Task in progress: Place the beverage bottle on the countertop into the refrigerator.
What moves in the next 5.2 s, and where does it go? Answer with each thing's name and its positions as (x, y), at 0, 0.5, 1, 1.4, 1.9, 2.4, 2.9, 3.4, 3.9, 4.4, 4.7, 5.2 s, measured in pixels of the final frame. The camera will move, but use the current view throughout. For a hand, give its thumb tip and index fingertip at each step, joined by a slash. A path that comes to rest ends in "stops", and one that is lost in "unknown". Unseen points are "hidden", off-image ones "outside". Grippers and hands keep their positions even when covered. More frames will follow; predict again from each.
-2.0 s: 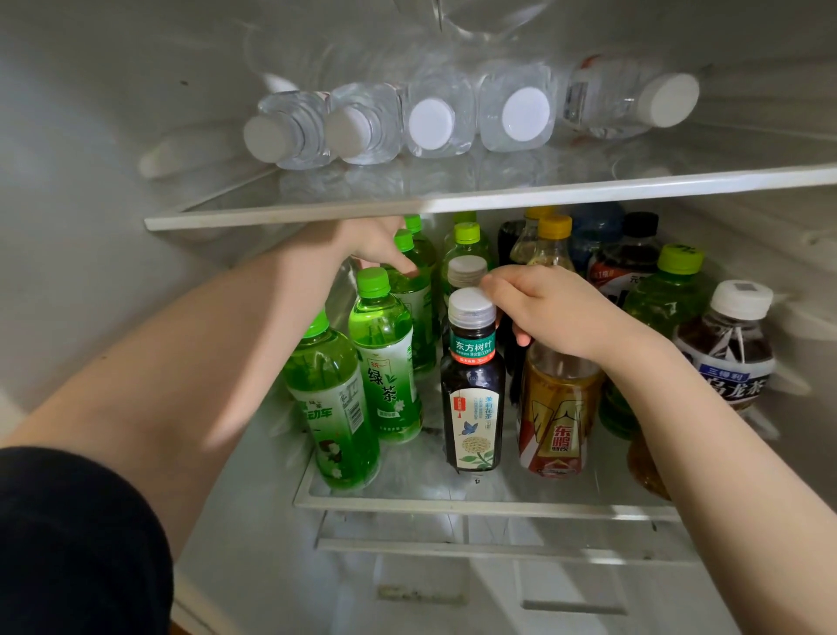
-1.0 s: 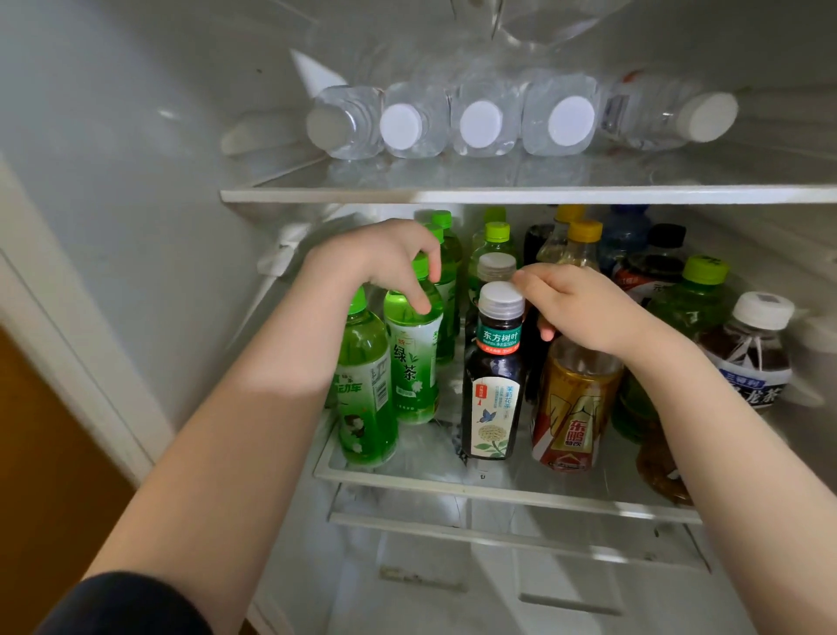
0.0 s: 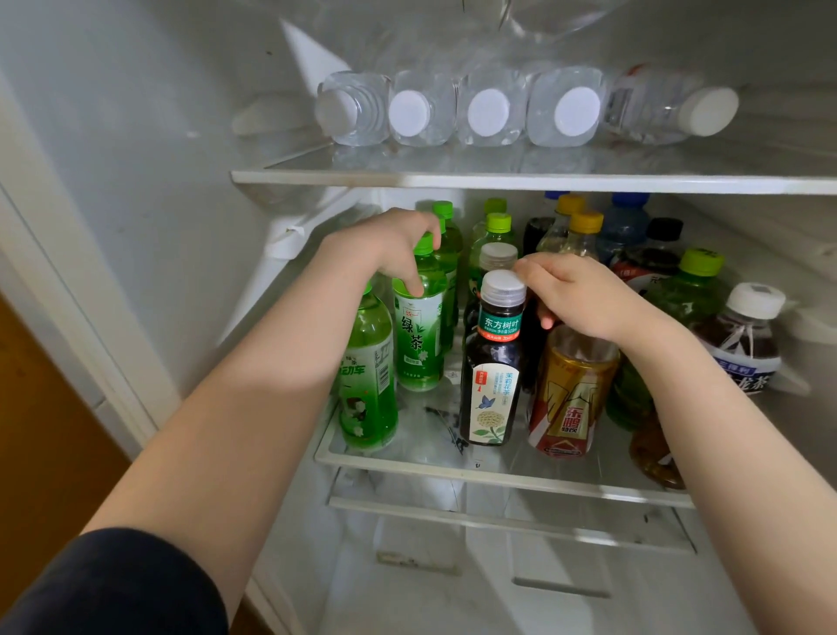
green tea bottle: (368, 372) (368, 372) (368, 372) (368, 372) (363, 364) (393, 356) (416, 348) (416, 347) (423, 346) (424, 337) stops
green tea bottle: (420, 317) (419, 317) (426, 318) (425, 317) (429, 238) stops
left hand: (420, 296)/(436, 249) (420, 294)/(436, 237) (428, 293)/(440, 237) (442, 261)/(426, 213) (389, 318)/(369, 281) (406, 321)/(380, 280) (441, 407)/(407, 377) (437, 412)/(401, 377) (447, 414)/(410, 382) (449, 400)/(410, 366) (450, 397)/(414, 358) (441, 407)/(420, 362)
right hand: (517, 258)/(509, 291) (515, 258)/(508, 287) (515, 258)/(507, 290) (515, 256)/(508, 289) (517, 259)/(525, 298) (528, 255)/(524, 258) (524, 355)/(537, 323) (502, 457)/(494, 450) (502, 464)/(494, 462) stops

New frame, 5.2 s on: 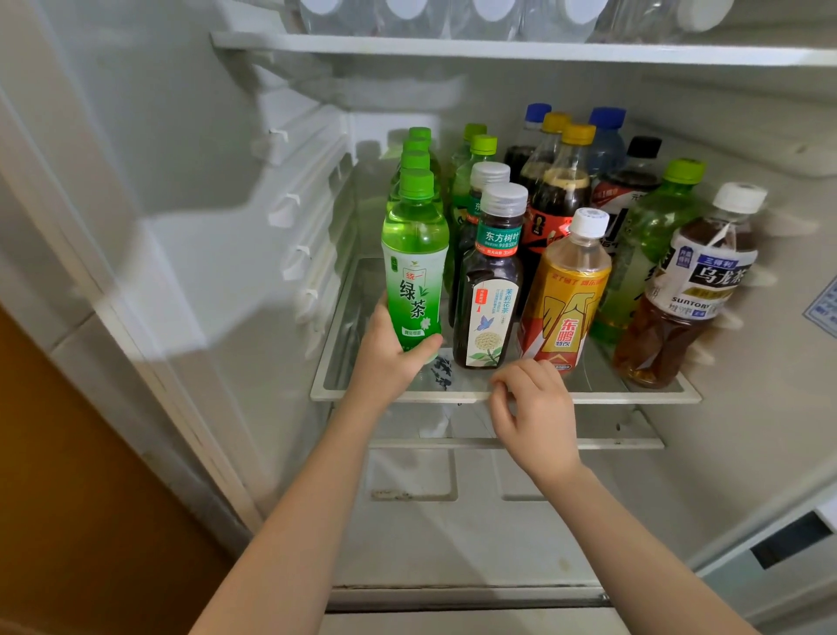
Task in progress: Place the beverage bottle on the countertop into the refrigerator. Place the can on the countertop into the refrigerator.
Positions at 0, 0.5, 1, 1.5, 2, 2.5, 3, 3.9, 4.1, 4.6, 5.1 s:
left hand: (439, 338)/(413, 296) (437, 341)/(410, 293) (439, 351)/(407, 315) (613, 532)/(611, 502) outside unknown
right hand: (502, 386)/(496, 386) (503, 386)/(495, 387) (558, 405)/(541, 404) (786, 630)/(759, 607) unknown

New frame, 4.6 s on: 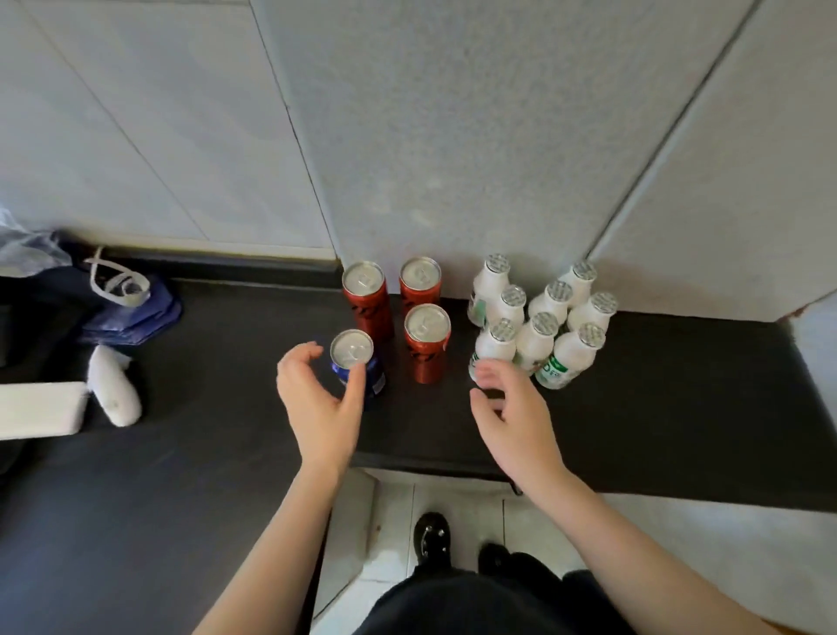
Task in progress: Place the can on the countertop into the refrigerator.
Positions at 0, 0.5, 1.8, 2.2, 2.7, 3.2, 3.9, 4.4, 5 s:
blue Pepsi can: (357, 365) (359, 363) outside hidden hidden hidden hidden hidden hidden
red Coca-Cola can: (426, 344) (427, 342) outside hidden hidden hidden hidden hidden hidden
left hand: (357, 364)/(319, 347) (385, 372)/(337, 333) outside unknown
right hand: (471, 390)/(470, 363) (414, 353)/(434, 296) outside unknown

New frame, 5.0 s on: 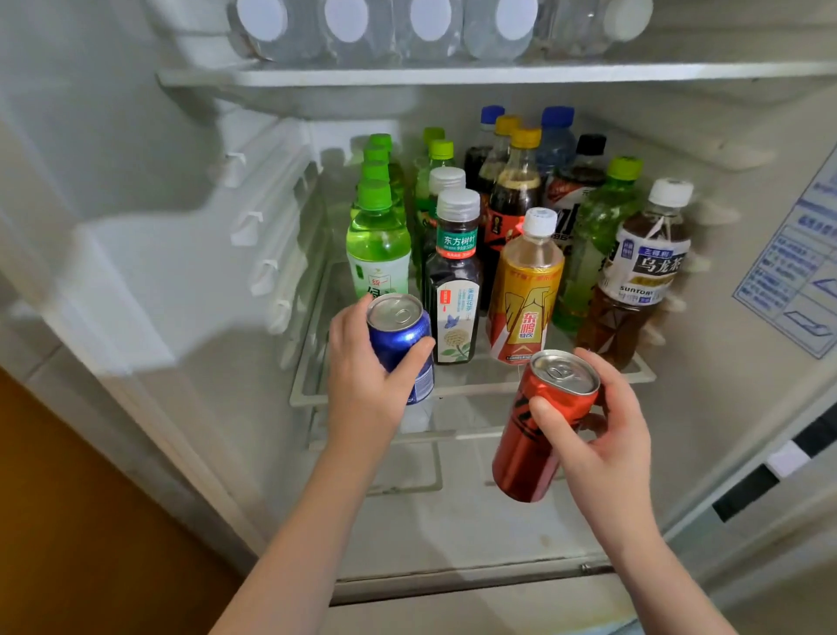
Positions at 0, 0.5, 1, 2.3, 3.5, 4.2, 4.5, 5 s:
red Coca-Cola can: (543, 426) (517, 421) (418, 421) (327, 323) hidden hidden hidden hidden
left hand: (426, 341)/(377, 296) (402, 375)/(377, 337) (436, 482)/(408, 394) (344, 397)/(312, 356) outside unknown
right hand: (536, 407)/(570, 350) (509, 394)/(534, 338) (415, 396)/(428, 329) (545, 428)/(525, 427) unknown

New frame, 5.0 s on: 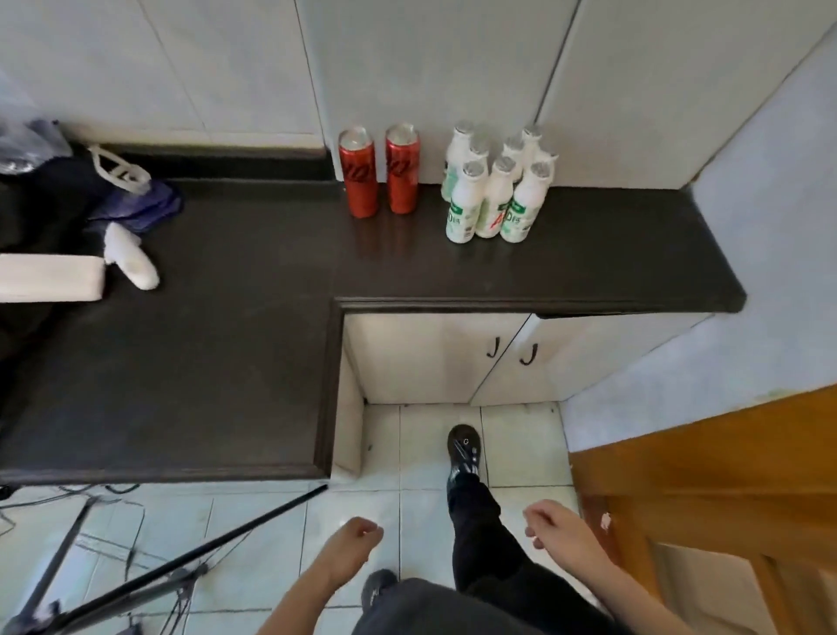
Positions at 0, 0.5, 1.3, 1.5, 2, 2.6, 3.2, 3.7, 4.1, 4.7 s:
red Coca-Cola can: (358, 173) (358, 173) (360, 169) (357, 170) (323, 206) (386, 480) outside hidden hidden hidden
red Coca-Cola can: (402, 169) (402, 169) (404, 171) (404, 171) (404, 168) (371, 348) outside outside hidden hidden
left hand: (378, 535)/(376, 540) (416, 287)/(418, 283) (374, 162)/(354, 126) (369, 161)/(347, 128) (328, 176)/(288, 174) (381, 467)/(332, 495) outside unknown
right hand: (527, 517)/(521, 527) (471, 223)/(462, 215) (389, 156)/(401, 123) (387, 157)/(399, 128) (389, 138)/(403, 118) (370, 342)/(336, 306) outside unknown

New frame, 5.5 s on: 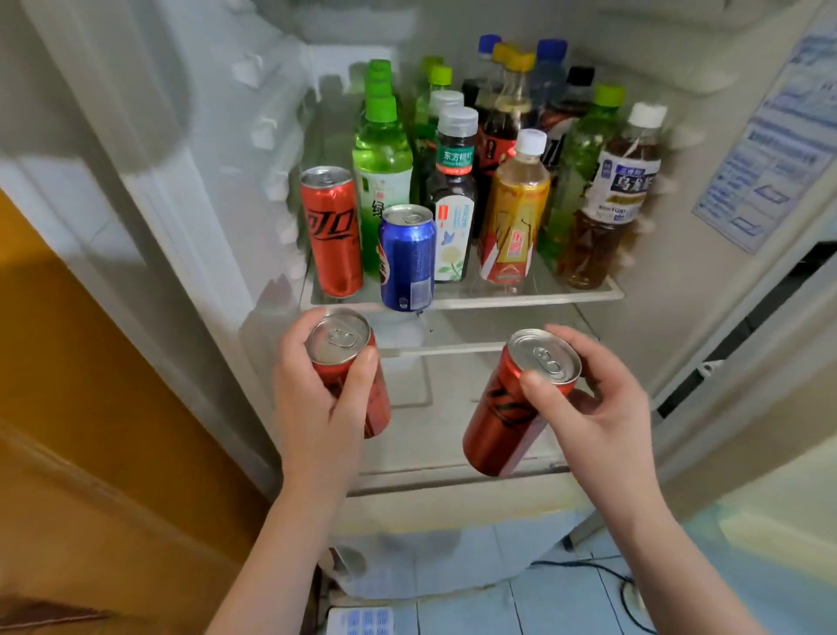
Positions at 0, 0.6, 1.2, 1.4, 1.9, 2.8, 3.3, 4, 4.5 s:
red Coca-Cola can: (332, 232) (332, 232) (328, 172) (328, 166) (328, 166) (328, 166) (328, 156) stops
red Coca-Cola can: (349, 373) (343, 242) (347, 214) (343, 214) (343, 210) (343, 210) (338, 193) (338, 172) (338, 172)
red Coca-Cola can: (521, 402) (514, 303) (513, 311) (515, 317) (457, 312) (323, 251) (324, 244) (332, 235) (332, 235)
left hand: (374, 356)/(336, 310) (353, 218)/(304, 193) (352, 195)/(320, 179) (346, 214)/(300, 183) (444, 341)/(424, 289) (354, 274)/(296, 227) (352, 265)/(293, 227) (351, 281)/(307, 255) (460, 467)/(462, 453)
right hand: (532, 380)/(539, 329) (525, 274)/(536, 241) (517, 280)/(532, 249) (516, 289)/(533, 256) (458, 267)/(464, 242) (472, 313)/(476, 289) (470, 335)/(482, 302) (474, 353)/(482, 305) (557, 526)/(553, 500)

